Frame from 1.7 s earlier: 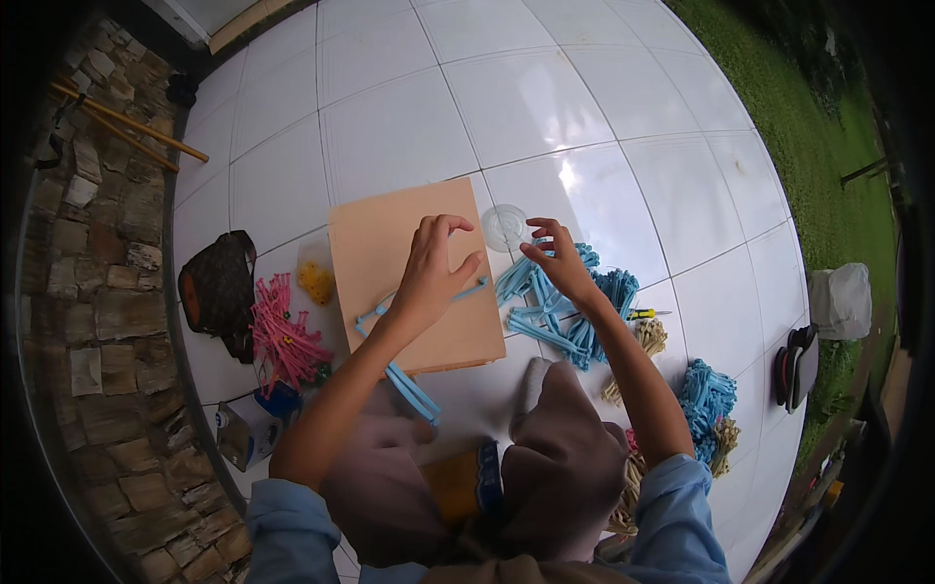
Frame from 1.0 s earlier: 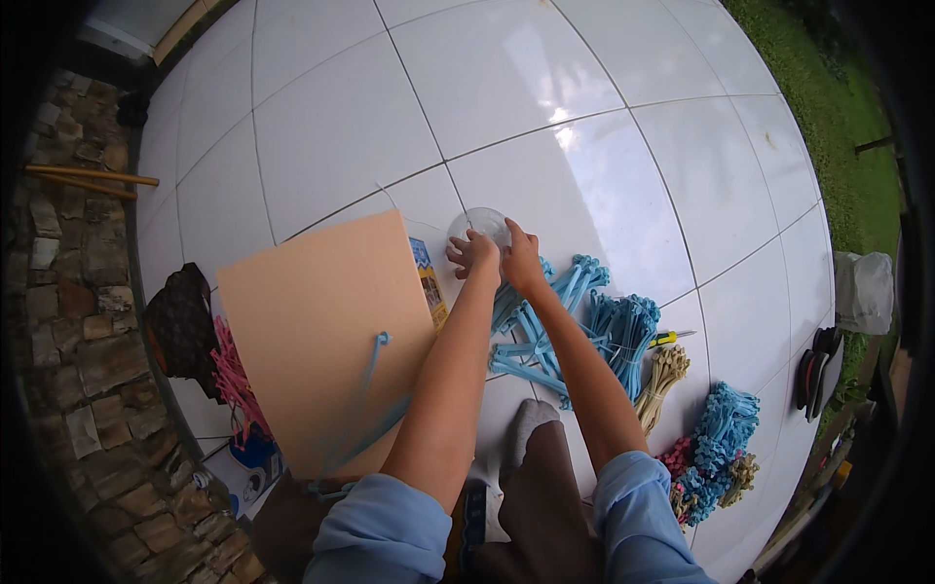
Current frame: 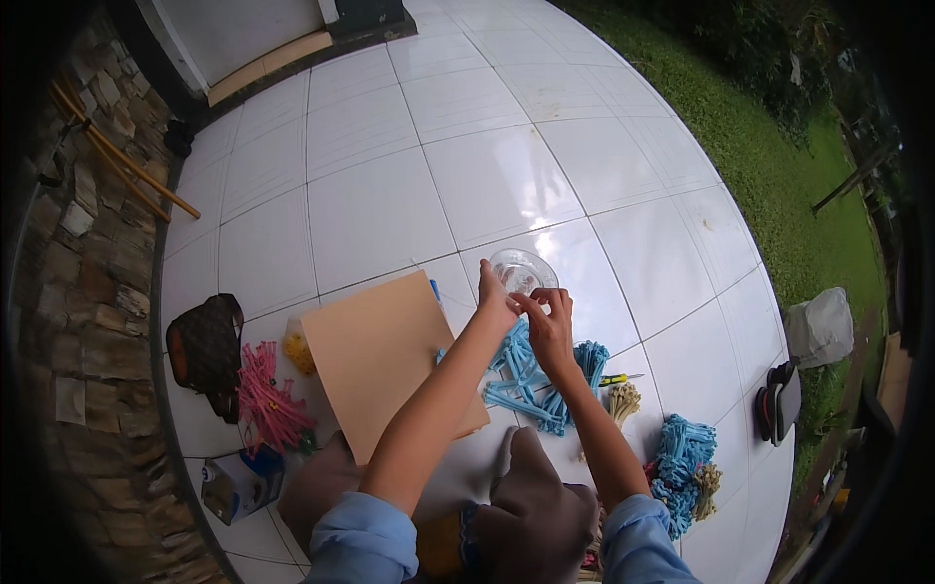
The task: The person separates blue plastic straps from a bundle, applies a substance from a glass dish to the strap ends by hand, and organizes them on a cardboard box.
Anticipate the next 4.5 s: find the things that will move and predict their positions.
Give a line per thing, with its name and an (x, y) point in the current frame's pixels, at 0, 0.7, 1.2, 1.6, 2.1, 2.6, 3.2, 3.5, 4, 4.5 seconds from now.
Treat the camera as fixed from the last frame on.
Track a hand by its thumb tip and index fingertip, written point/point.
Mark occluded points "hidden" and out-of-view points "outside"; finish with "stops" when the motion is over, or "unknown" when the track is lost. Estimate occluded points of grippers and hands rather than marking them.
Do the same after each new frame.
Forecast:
clear glass dish: (522, 277) (367, 319) (405, 326) (402, 330) (399, 316) stops
light blue plastic strap: (441, 356) (441, 356) (441, 356) (441, 356) (441, 356) (445, 403) (414, 386) (386, 380) (415, 393) (416, 412)
left hand: (479, 258)/(510, 267) (331, 317)/(341, 293) (403, 338)/(382, 324) (391, 354)/(357, 328) (415, 383)/(367, 326) (440, 405)/(417, 392) (413, 407)/(405, 400) (364, 410)/(361, 386) (319, 432)/(342, 379) (299, 437)/(358, 390)
right hand: (531, 313)/(518, 296) (432, 304)/(431, 279) (450, 323)/(448, 299) (450, 322)/(451, 309) (454, 309)/(457, 298) (458, 356)/(471, 342) (440, 401)/(434, 382) (383, 441)/(363, 418) (415, 457)/(419, 407) (428, 454)/(434, 408)

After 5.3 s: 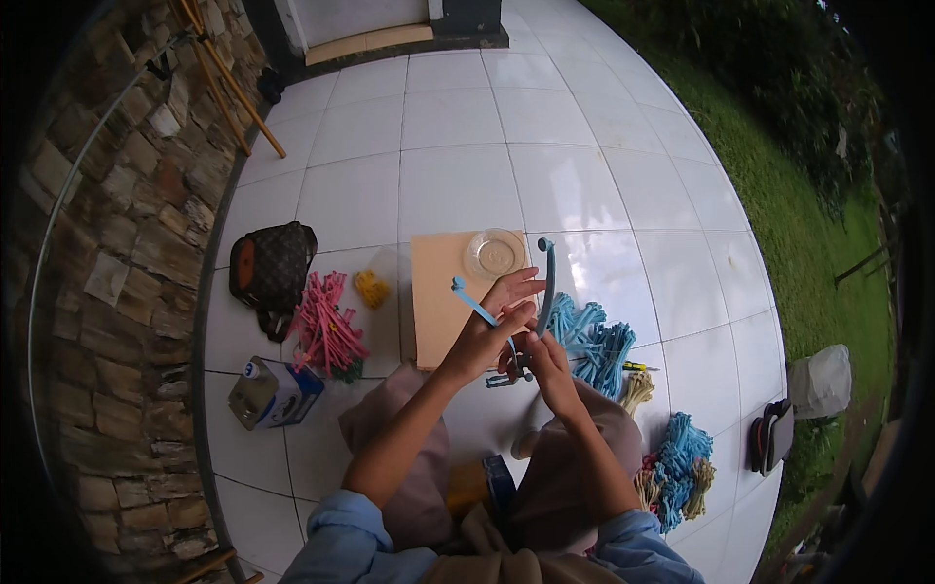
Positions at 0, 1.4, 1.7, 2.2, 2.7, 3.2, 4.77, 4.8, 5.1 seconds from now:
light blue plastic strap: (523, 336) (510, 342) (488, 326) (493, 299) (541, 303) (584, 323) (527, 295) stops
left hand: (529, 303)/(533, 272) (504, 322)/(509, 325) (483, 298)/(487, 311) (498, 300)/(487, 285) (545, 300)/(529, 291) (556, 349)/(553, 312) (489, 309)/(501, 297) (488, 310)/(501, 298) (497, 322)/(506, 298)
right hand: (529, 334)/(508, 316) (601, 301)/(617, 266) (591, 301)/(617, 264) (584, 286)/(604, 262) (554, 306)/(568, 280) (594, 326)/(618, 295) (531, 297)/(547, 281) (531, 297)/(547, 281) (532, 286)/(551, 275)

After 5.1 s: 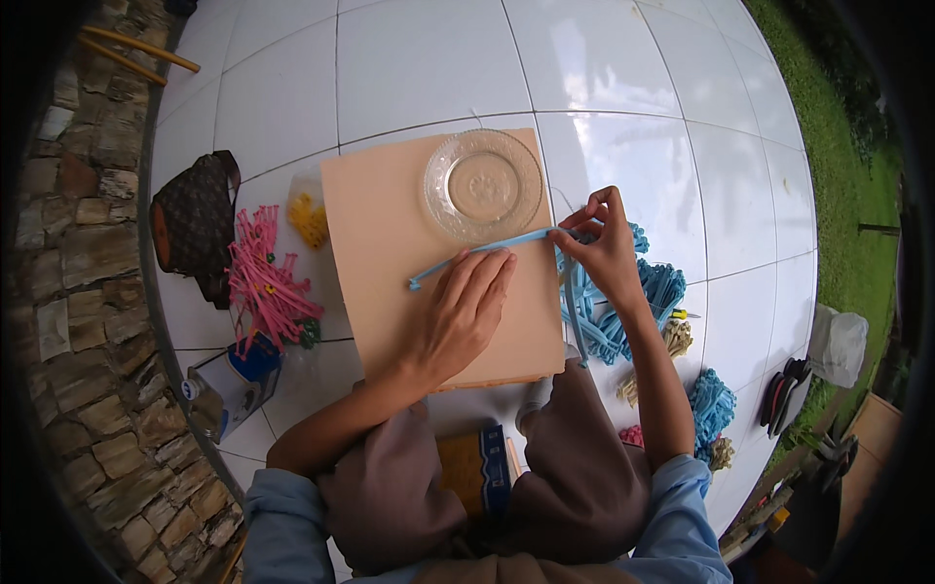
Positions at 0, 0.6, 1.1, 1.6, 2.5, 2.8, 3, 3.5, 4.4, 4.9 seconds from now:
left hand: (494, 298)/(509, 260) (505, 310)/(488, 248) (513, 314)/(493, 243) (508, 310)/(491, 245) (507, 304)/(503, 246) stops
right hand: (554, 230)/(588, 210) (551, 233)/(586, 209) (550, 248)/(579, 213) (564, 239)/(593, 223) (564, 256)/(562, 247) (559, 265)/(545, 246) (548, 262)/(523, 210) (553, 237)/(545, 206) (557, 248)/(547, 195) (550, 274)/(529, 234)

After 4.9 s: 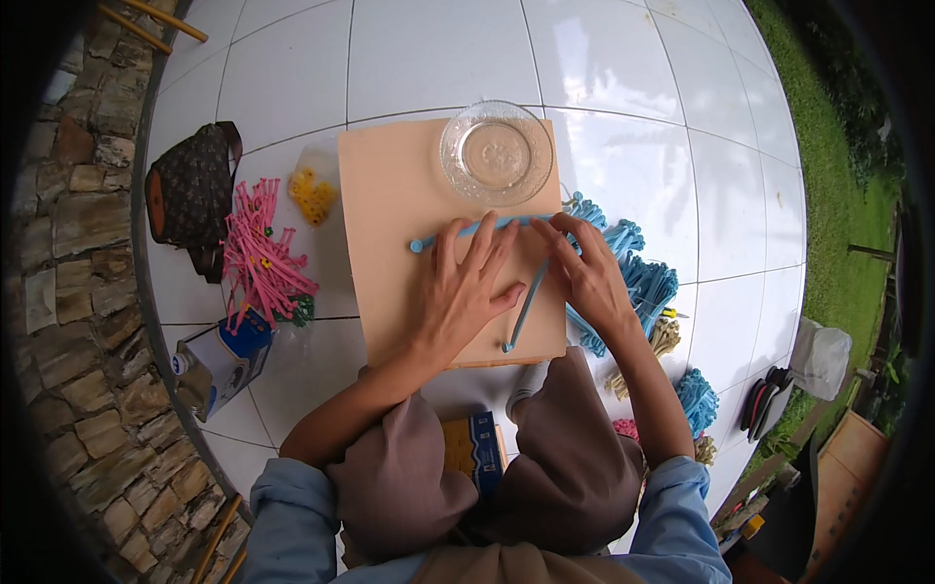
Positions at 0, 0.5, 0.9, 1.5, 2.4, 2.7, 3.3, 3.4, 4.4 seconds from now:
light blue plastic strap: (539, 220) (539, 220) (536, 220) (550, 236) outside outside outside outside outside
left hand: (515, 284)/(515, 226) (515, 285)/(516, 225) (515, 286)/(515, 224) (494, 277)/(496, 237) outside unknown
right hand: (555, 260)/(540, 219) (552, 260)/(537, 219) (557, 259)/(539, 221) (576, 240)/(584, 220) unknown

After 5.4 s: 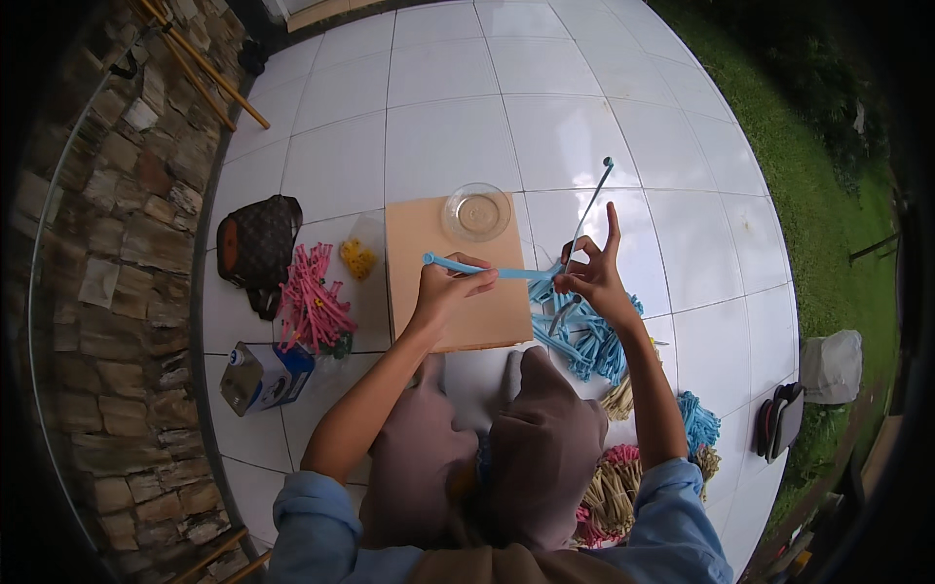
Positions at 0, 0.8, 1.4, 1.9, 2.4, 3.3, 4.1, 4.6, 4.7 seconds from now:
light blue plastic strap: (535, 274) (513, 277) (513, 276) (514, 277) (515, 276) (505, 270) (504, 271) (501, 278) (505, 283)
left hand: (493, 272)/(487, 269) (477, 273)/(471, 272) (477, 273)/(470, 271) (477, 272)/(475, 270) (476, 275)/(485, 269) (478, 271)/(489, 267) (477, 271)/(489, 268) (478, 269)/(474, 264) (479, 283)/(467, 279)
right hand: (560, 277)/(609, 204) (529, 265)/(557, 206) (529, 263)/(550, 204) (526, 265)/(552, 211) (526, 265)/(554, 218) (536, 272)/(504, 266) (536, 274)/(508, 265) (529, 269)/(531, 255) (536, 277)/(544, 262)

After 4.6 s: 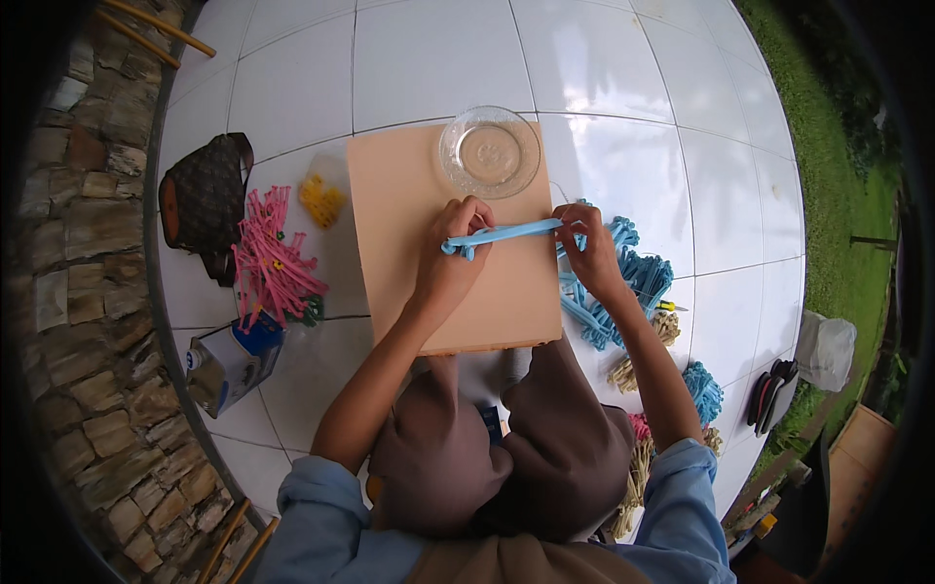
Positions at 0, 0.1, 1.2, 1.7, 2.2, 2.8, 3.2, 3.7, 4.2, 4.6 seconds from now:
light blue plastic strap: (517, 231) (522, 238) (163, 504) (294, 271) (378, 257) (362, 284) (339, 324) hidden hidden hidden
light blue plastic strap: hidden hidden hidden hidden hidden hidden hidden (599, 257) (586, 267) (674, 254)
left hand: (492, 228)/(487, 222) (493, 247)/(477, 243) (87, 459)/(97, 437) (241, 240)/(256, 232) (337, 256)/(355, 253) (208, 207)/(240, 176) (560, 285)/(565, 276) (584, 274)/(585, 264) (578, 277)/(569, 273) (636, 285)/(633, 264)
right hand: (559, 228)/(565, 211) (568, 241)/(583, 224) (191, 507)/(93, 389) (271, 292)/(290, 235) (369, 272)/(388, 238) (321, 249)/(351, 219) (571, 301)/(588, 289) (596, 293)/(599, 282) (582, 278)/(602, 265) (716, 238)/(745, 222)

